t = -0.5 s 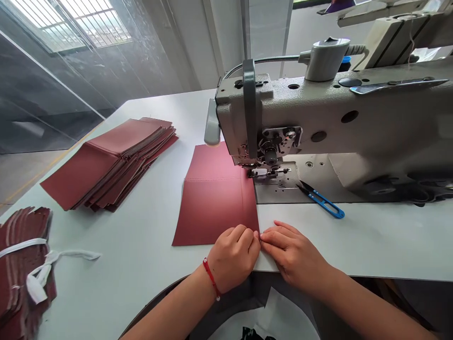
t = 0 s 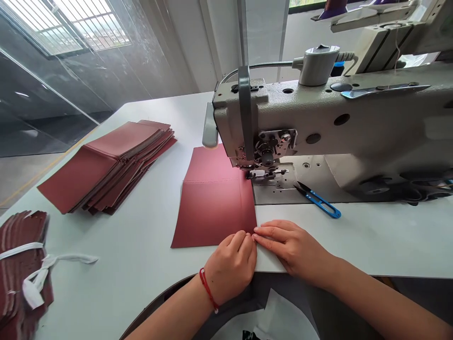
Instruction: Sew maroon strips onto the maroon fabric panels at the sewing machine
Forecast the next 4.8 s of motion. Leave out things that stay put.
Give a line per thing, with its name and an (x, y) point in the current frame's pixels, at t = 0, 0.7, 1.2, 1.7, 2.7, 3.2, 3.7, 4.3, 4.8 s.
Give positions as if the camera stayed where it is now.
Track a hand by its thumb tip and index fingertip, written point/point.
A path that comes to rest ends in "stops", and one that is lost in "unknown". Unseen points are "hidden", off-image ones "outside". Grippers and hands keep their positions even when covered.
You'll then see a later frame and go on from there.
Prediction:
maroon fabric panel: (214, 194) (216, 192) (211, 187) (213, 173) (213, 164) (212, 163) (209, 157) (212, 155) (212, 154)
maroon fabric strip: (247, 193) (249, 192) (242, 185) (242, 173) (241, 168) (239, 166) (237, 155) (242, 171) (239, 165)
left hand: (251, 249)/(255, 243) (250, 213)/(251, 196) (249, 211)/(248, 187) (247, 192)/(247, 174) (248, 194)/(247, 197) (245, 193)/(245, 197) (245, 184)/(247, 186) (246, 176)/(245, 176) (246, 177)/(246, 177)
right hand: (270, 248)/(253, 238) (266, 254)/(253, 245) (262, 245)/(249, 237) (256, 220)/(247, 216) (260, 197)/(249, 195) (255, 203)/(247, 198) (253, 194)/(249, 190) (253, 194)/(252, 187) (269, 208)/(265, 203)

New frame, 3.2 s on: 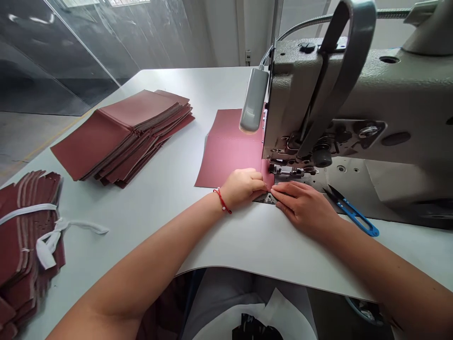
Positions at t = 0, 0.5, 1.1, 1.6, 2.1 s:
maroon fabric panel: (234, 148) (231, 141) stops
maroon fabric strip: (265, 157) (263, 144) (265, 163) (262, 156) (261, 137)
left hand: (267, 188)/(265, 192) (268, 178)/(268, 181) (268, 169)/(266, 169) (268, 170)/(267, 170) (263, 175)/(262, 156)
right hand: (278, 202)/(268, 194) (276, 190)/(271, 185) (275, 190)/(274, 183) (294, 210)/(289, 203) unknown

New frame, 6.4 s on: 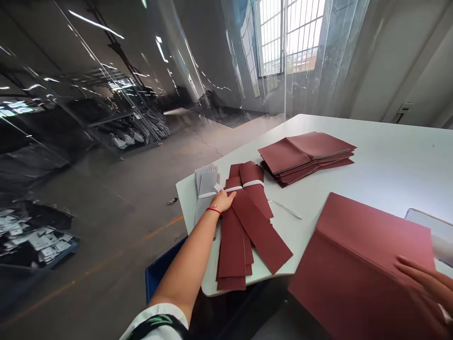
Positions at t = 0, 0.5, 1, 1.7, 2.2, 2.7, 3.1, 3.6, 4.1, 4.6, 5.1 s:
maroon fabric panel: hidden (369, 266) (369, 266) (369, 266) (369, 266) (369, 266) (369, 266) (369, 266) (369, 266) (369, 266) (346, 265)
maroon fabric strip: (256, 225) (256, 225) (256, 225) (256, 225) (261, 225) (260, 211) outside outside outside outside (414, 294)
blue thread snips: hidden hidden (295, 212) (247, 188) (369, 265) hidden hidden hidden hidden hidden hidden
white fabric tie: (233, 189) (242, 186) (242, 190) (235, 185) (225, 193) stops
bundle of maroon strips: (234, 231) (243, 228) (243, 232) (248, 227) stops
left hand: (233, 193)/(227, 193) (238, 188)/(237, 187) (243, 193)/(239, 191) (232, 185)/(236, 186) (256, 207)/(250, 196) (252, 184)/(237, 170) outside unknown

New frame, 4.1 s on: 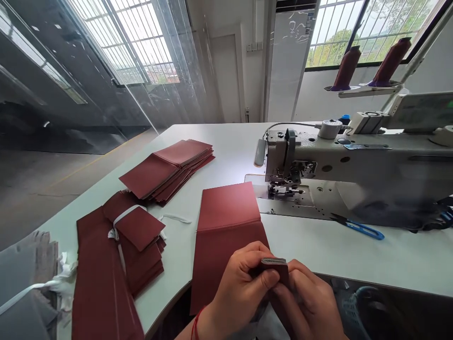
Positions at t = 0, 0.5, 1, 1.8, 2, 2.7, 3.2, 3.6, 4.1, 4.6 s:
maroon fabric panel: (228, 236) (228, 236) (229, 244) (230, 236) (233, 235) (237, 233) stops
maroon fabric strip: (278, 288) (280, 285) (246, 241) (244, 235) (251, 238) (258, 233) stops
left hand: (283, 272)/(286, 279) (283, 267)/(283, 281) (244, 181)/(243, 182) (257, 199)/(262, 195) (266, 205)/(269, 201) (268, 199)/(271, 196) stops
right hand: (279, 282)/(284, 300) (277, 283)/(293, 302) (248, 197)/(246, 196) (262, 226)/(257, 227) (270, 235)/(264, 234) (274, 231)/(269, 231) stops

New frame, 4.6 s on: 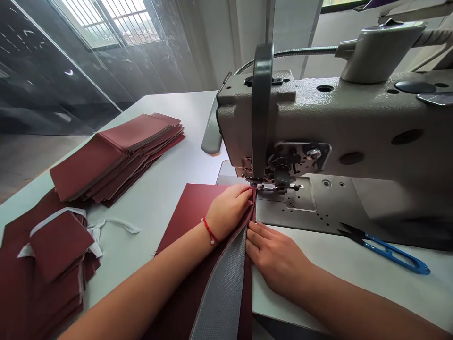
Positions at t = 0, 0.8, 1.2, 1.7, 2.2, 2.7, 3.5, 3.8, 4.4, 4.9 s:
maroon fabric panel: (205, 251) (203, 253) (202, 253) (202, 255) (197, 266) (198, 274) (199, 266) (199, 263) (201, 264) (203, 267)
maroon fabric strip: (228, 261) (232, 258) (231, 260) (230, 260) (240, 288) (234, 298) (240, 289) (242, 285) (244, 285) (247, 288)
left hand: (248, 199)/(254, 194) (251, 199)/(252, 198) (251, 199)/(249, 200) (251, 197)/(248, 199) (236, 253)/(251, 243) (237, 279)/(255, 271) (229, 308)/(254, 274) (230, 291)/(254, 272) (232, 288)/(258, 272) (223, 289)/(258, 274)
right hand: (250, 250)/(242, 246) (254, 250)/(241, 246) (251, 250)/(242, 248) (249, 247)/(242, 245) (269, 336)/(243, 307) (261, 320)/(240, 301) outside/(252, 338) outside/(247, 316) outside outside

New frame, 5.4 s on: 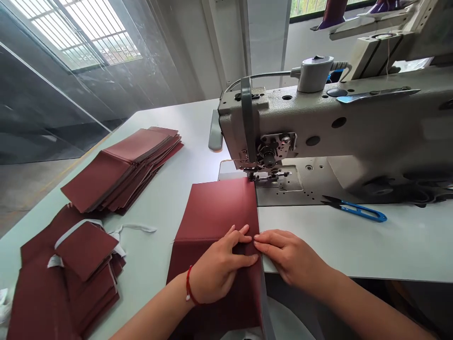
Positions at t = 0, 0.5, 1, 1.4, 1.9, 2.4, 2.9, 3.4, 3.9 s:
maroon fabric panel: (215, 246) (217, 244) (216, 243) (216, 242) (218, 226) (220, 210) (223, 199) (221, 197) (217, 198)
maroon fabric strip: (253, 255) (253, 251) (254, 248) (253, 242) (253, 226) (252, 212) (254, 197) (253, 196) (249, 198)
left hand: (234, 260)/(257, 259) (247, 213)/(243, 221) (245, 221)/(248, 200) (247, 220)/(249, 197) (248, 202)/(247, 181) (248, 184)/(247, 174) (247, 172)/(245, 166) (248, 173)/(246, 169) (254, 233)/(248, 213)
right hand: (270, 252)/(250, 246) (272, 258)/(252, 246) (274, 258)/(253, 248) (269, 250)/(252, 242) (263, 225)/(250, 218) (259, 207)/(248, 199) (263, 196)/(252, 186) (261, 196)/(252, 186) (280, 241)/(257, 232)

